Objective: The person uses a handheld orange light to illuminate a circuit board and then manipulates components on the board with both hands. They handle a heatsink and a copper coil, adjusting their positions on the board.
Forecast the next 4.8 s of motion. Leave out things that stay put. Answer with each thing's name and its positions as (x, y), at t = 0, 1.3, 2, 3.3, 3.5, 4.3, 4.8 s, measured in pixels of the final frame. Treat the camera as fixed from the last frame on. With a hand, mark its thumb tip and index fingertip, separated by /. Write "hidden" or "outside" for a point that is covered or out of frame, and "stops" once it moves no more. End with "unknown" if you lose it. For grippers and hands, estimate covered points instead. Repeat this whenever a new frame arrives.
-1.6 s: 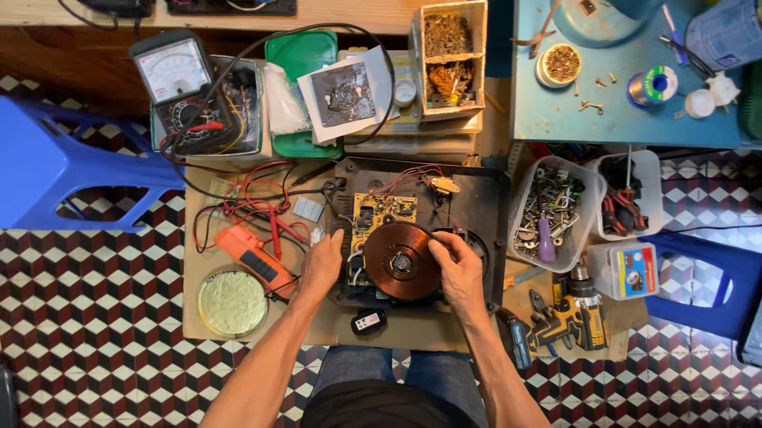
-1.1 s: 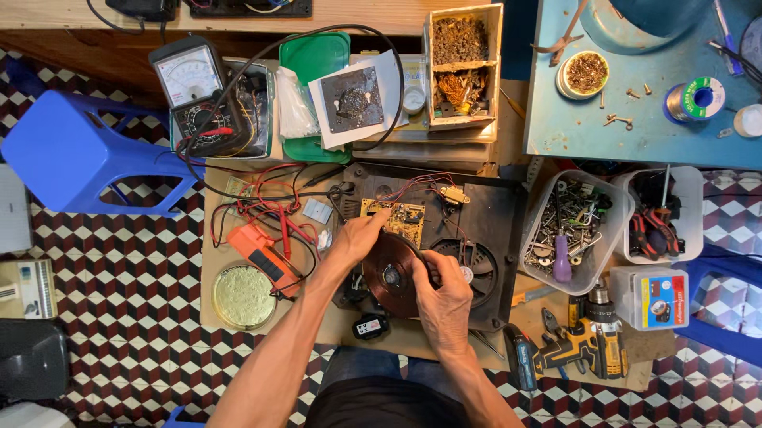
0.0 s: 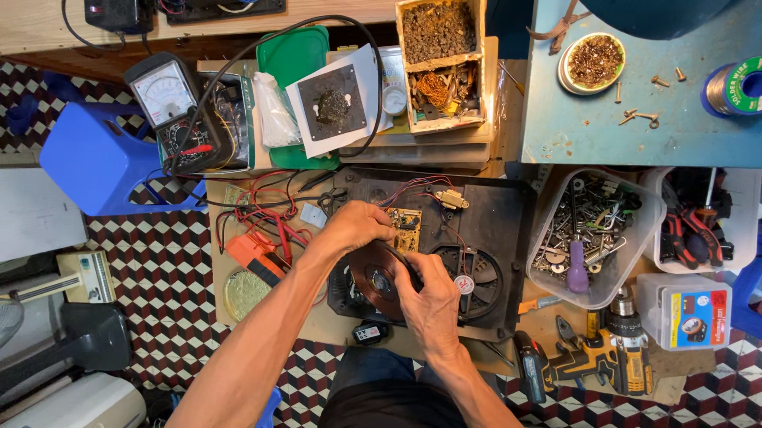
round copper induction coil: (382, 278) (381, 278) (391, 276) (396, 274) stops
left hand: (391, 235)/(389, 231) (393, 219)/(389, 223) (392, 213)/(391, 211) stops
right hand: (397, 267)/(406, 257) (389, 271)/(399, 261) (393, 270)/(402, 261) (411, 260)/(416, 254) (412, 260)/(416, 253) stops

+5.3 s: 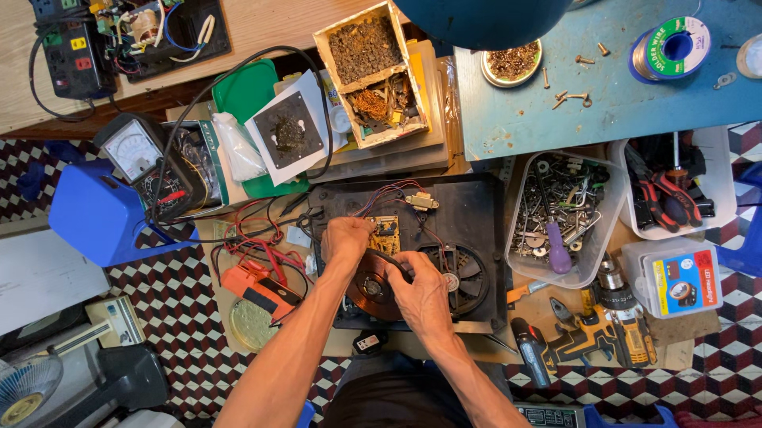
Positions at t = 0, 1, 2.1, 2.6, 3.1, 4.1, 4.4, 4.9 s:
round copper induction coil: (375, 285) (378, 285) (376, 283) (371, 288) (372, 288) (382, 277) (402, 266) (397, 268)
left hand: (372, 224)/(368, 227) (371, 222)/(368, 224) (372, 222)/(369, 232) (314, 255)/(321, 252) (336, 285)/(337, 283) (358, 276)/(359, 283) stops
right hand: (389, 266)/(395, 261) (394, 264)/(400, 258) (392, 262)/(400, 258) (390, 269)/(402, 252) (394, 272)/(405, 252) (402, 270)/(405, 249) (453, 308)/(455, 292) (434, 288)/(443, 274)

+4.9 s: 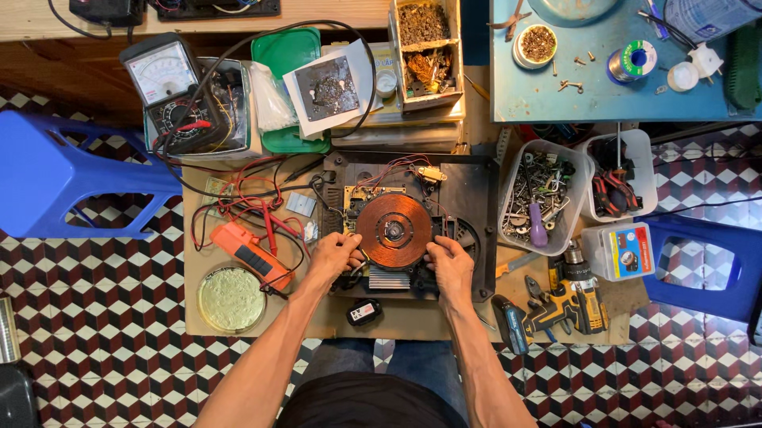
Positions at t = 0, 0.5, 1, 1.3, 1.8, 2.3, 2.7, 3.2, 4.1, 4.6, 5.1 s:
round copper induction coil: (394, 231) (392, 226) (393, 226) (397, 229) (391, 225) (380, 226) (380, 224) (381, 224) (379, 220) (387, 220) (393, 223)
left hand: (358, 236)/(355, 246) (357, 236)/(348, 243) (395, 256)/(377, 204) (396, 238)/(371, 199) (367, 215)/(358, 199) (354, 216)/(347, 201) (356, 215)/(348, 201) (357, 214)/(348, 201) (352, 212)/(346, 200) (363, 213)/(353, 202) (383, 224)/(364, 201)
right hand: (431, 244)/(435, 237) (428, 244)/(435, 235) (426, 248)/(427, 241) (428, 248)/(427, 242) (402, 278)/(409, 262) (387, 290)/(395, 267) (383, 290)/(391, 268) (386, 286)/(394, 265) (387, 289)/(398, 256) (399, 283)/(407, 260) (410, 259)/(410, 250)

